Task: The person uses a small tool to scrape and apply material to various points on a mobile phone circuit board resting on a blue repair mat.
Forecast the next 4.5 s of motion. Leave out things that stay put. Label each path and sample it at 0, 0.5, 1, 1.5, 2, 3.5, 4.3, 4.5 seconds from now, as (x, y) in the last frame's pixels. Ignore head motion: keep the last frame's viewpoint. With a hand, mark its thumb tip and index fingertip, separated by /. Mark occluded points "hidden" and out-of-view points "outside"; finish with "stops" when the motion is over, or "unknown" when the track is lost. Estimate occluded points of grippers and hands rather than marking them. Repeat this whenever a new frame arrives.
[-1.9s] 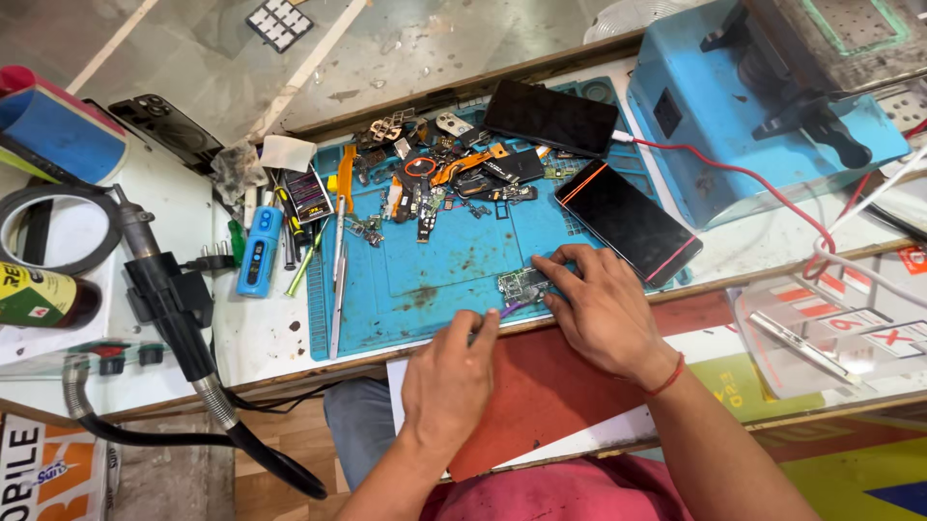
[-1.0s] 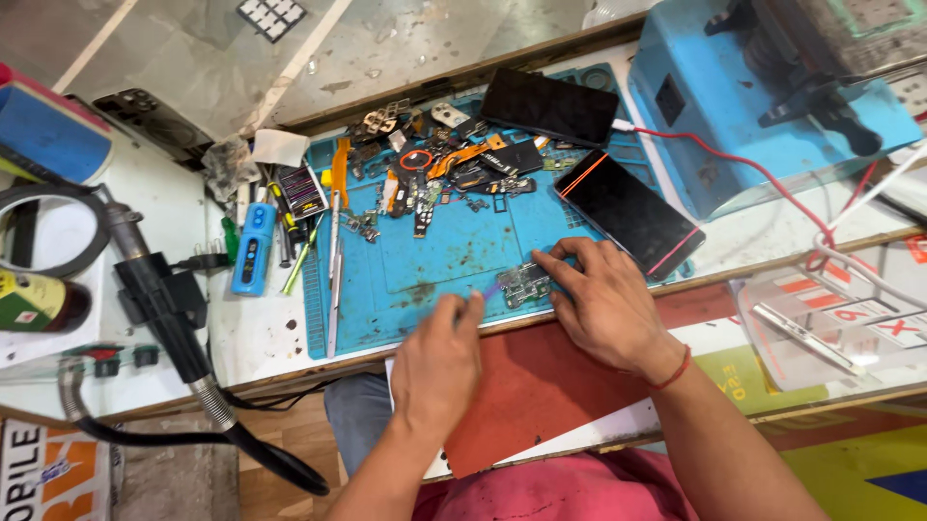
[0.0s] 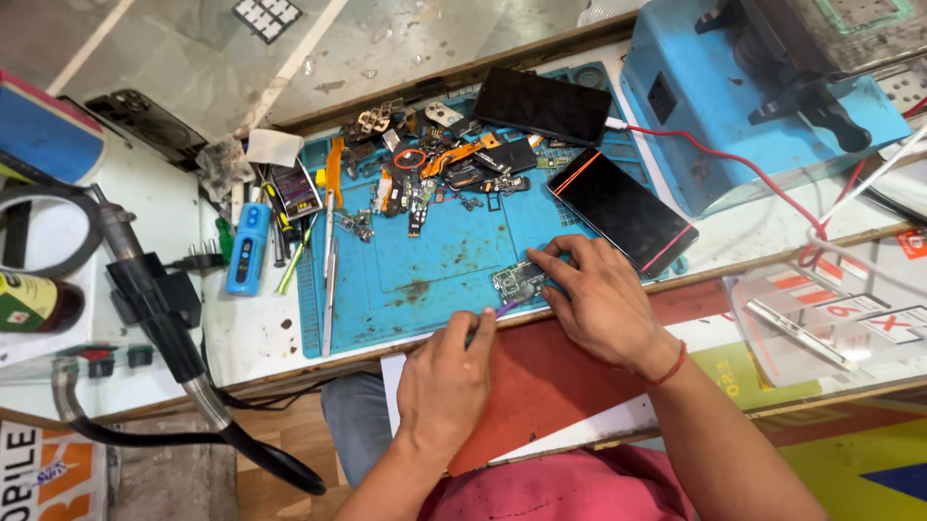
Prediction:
small purple-handled brush: (491, 317) (486, 314) (479, 320) (565, 317) (554, 301) (556, 297) (538, 277) (555, 298)
left hand: (477, 341)/(490, 309) (470, 342)/(482, 307) (485, 333)/(494, 324) (494, 331)/(488, 303) (508, 308)/(489, 272) (510, 309)/(477, 278) (494, 314)/(485, 301) (494, 311)/(485, 296)
right hand: (550, 292)/(535, 253) (547, 292)/(532, 252) (548, 294)/(545, 250) (580, 365)/(570, 318) (587, 367)/(561, 309) (578, 351)/(557, 297) (570, 339)/(548, 289) (575, 335)/(559, 290)

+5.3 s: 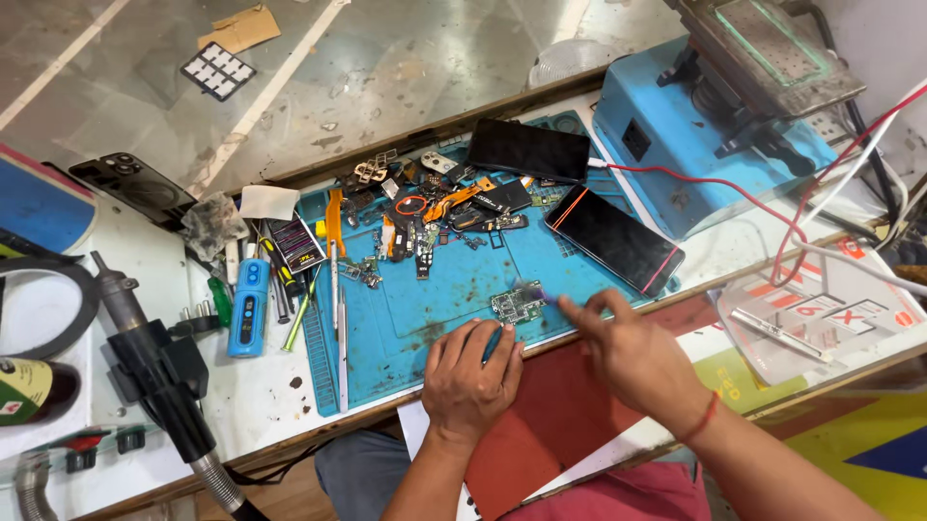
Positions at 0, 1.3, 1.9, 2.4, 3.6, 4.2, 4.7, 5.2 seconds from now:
small purple-handled brush: (555, 301) (559, 318) (556, 331) (541, 323) (551, 330) (555, 303) (557, 306) (543, 337)
left hand: (517, 343)/(508, 328) (520, 337)/(511, 322) (523, 345)/(516, 326) (525, 343)/(516, 327) (520, 329)/(489, 301) (519, 339)/(492, 311) (515, 345)/(492, 308) (515, 344)/(488, 304)
right hand: (582, 351)/(555, 306) (591, 346)/(561, 310) (594, 362)/(563, 323) (575, 355)/(546, 310) (587, 371)/(558, 323) (585, 362)/(557, 321) (583, 362)/(555, 322) (574, 364)/(544, 330)

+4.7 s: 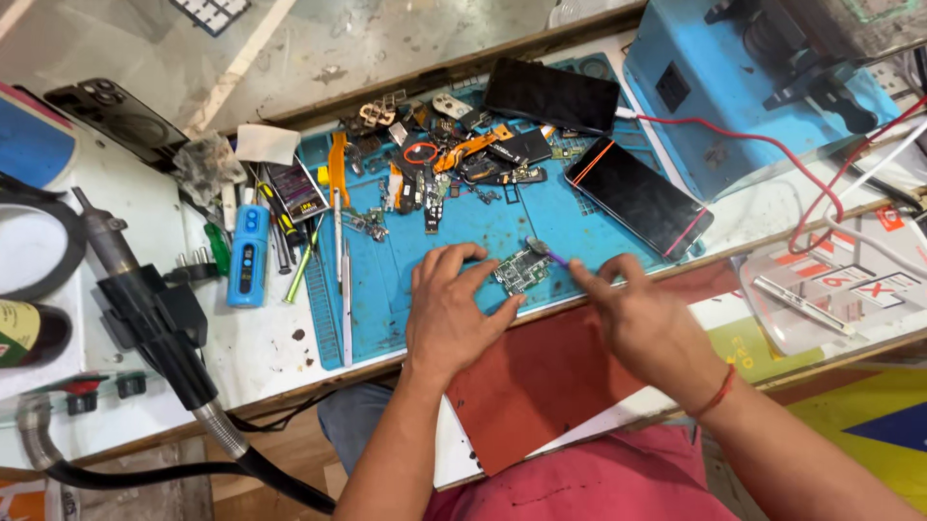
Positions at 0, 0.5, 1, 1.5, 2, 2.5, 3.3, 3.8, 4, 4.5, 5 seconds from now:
small purple-handled brush: (565, 265) (547, 297) (543, 300) (569, 292) (571, 276) (568, 260) (577, 274) (562, 256) (556, 281) (553, 277) (559, 293)
right hand: (587, 324)/(562, 282) (578, 326)/(549, 289) (591, 329)/(553, 289) (595, 324)/(578, 280) (591, 318)/(573, 278) (602, 311)/(573, 276) (602, 316)/(575, 278) (587, 309)/(565, 267) (586, 310)/(558, 271) (577, 317)/(552, 276) (599, 320)/(559, 280)

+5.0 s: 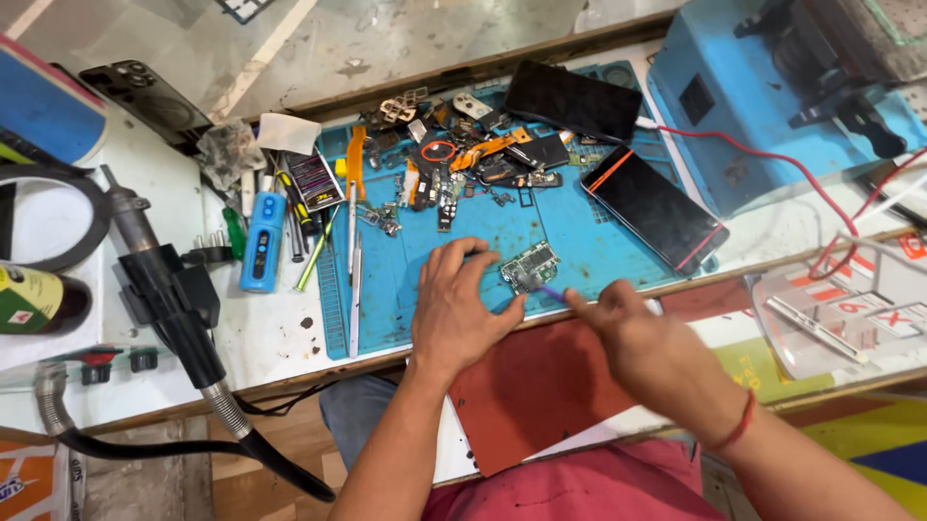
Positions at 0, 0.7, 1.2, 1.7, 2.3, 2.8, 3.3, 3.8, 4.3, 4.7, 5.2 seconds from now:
small purple-handled brush: (562, 298) (550, 299) (540, 294) (529, 288) (542, 300) (535, 308) (554, 313) (562, 281) (554, 272) (537, 296) (542, 298)
left hand: (520, 301)/(497, 258) (519, 297)/(495, 258) (518, 306)/(509, 293) (512, 303)/(503, 291) (513, 306)/(506, 293) (515, 309)/(506, 298) (513, 303)/(499, 275) (515, 298)/(499, 256) stops
right hand: (601, 327)/(563, 286) (582, 329)/(558, 287) (574, 321)/(545, 278) (574, 328)/(543, 280) (567, 334)/(543, 286) (577, 332)/(547, 290) (597, 350)/(564, 297) (580, 330)/(561, 282) (583, 320)/(557, 277) (572, 321)/(549, 281) (578, 325)/(551, 284)

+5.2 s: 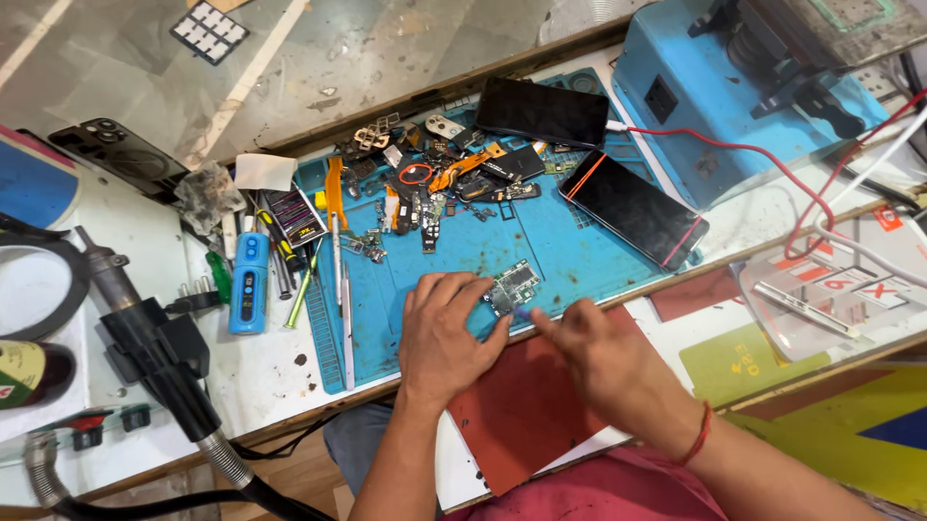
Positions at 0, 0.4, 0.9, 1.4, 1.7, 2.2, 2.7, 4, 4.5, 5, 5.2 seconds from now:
small purple-handled brush: (532, 317) (554, 287) (537, 307) (519, 311) (524, 311) (532, 314) (531, 307) (542, 305) (538, 314) (531, 311) (539, 287)
left hand: (506, 320)/(490, 283) (505, 319)/(488, 281) (504, 323)/(483, 272) (505, 319)/(479, 263) (504, 319)/(478, 264) (506, 320)/(480, 267) stops

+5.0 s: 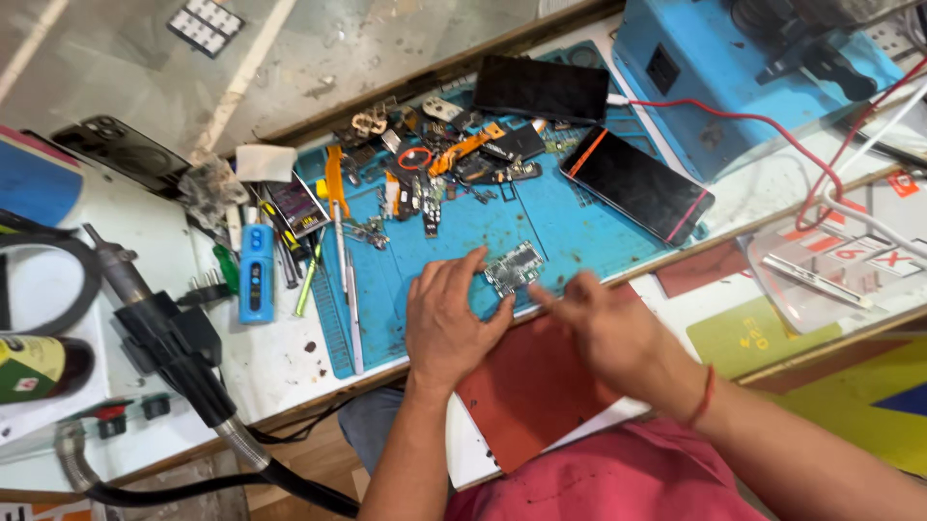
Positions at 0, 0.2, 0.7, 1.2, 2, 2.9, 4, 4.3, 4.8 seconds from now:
small purple-handled brush: (530, 292) (538, 269) (535, 284) (541, 255) (539, 270) (528, 292) (526, 265) (525, 210) (503, 327)
small green phone circuit board: (513, 269) (511, 270) (511, 271) (508, 273) (514, 275) (504, 277) (504, 283) (495, 294) (495, 294)
left hand: (509, 299)/(482, 249) (510, 301)/(484, 251) (509, 302)/(484, 252) (507, 302)/(481, 255) (508, 301)/(483, 257) (504, 305)/(477, 261) (508, 301)/(486, 274) (506, 314)/(485, 297) (529, 354)/(523, 327)
right hand: (572, 321)/(533, 281) (569, 319)/(531, 277) (576, 321)/(536, 287) (577, 312)/(550, 258) (575, 317)/(535, 274) (568, 315)/(532, 278) (559, 302)/(532, 265) (562, 236)/(533, 210) (532, 369)/(513, 331)

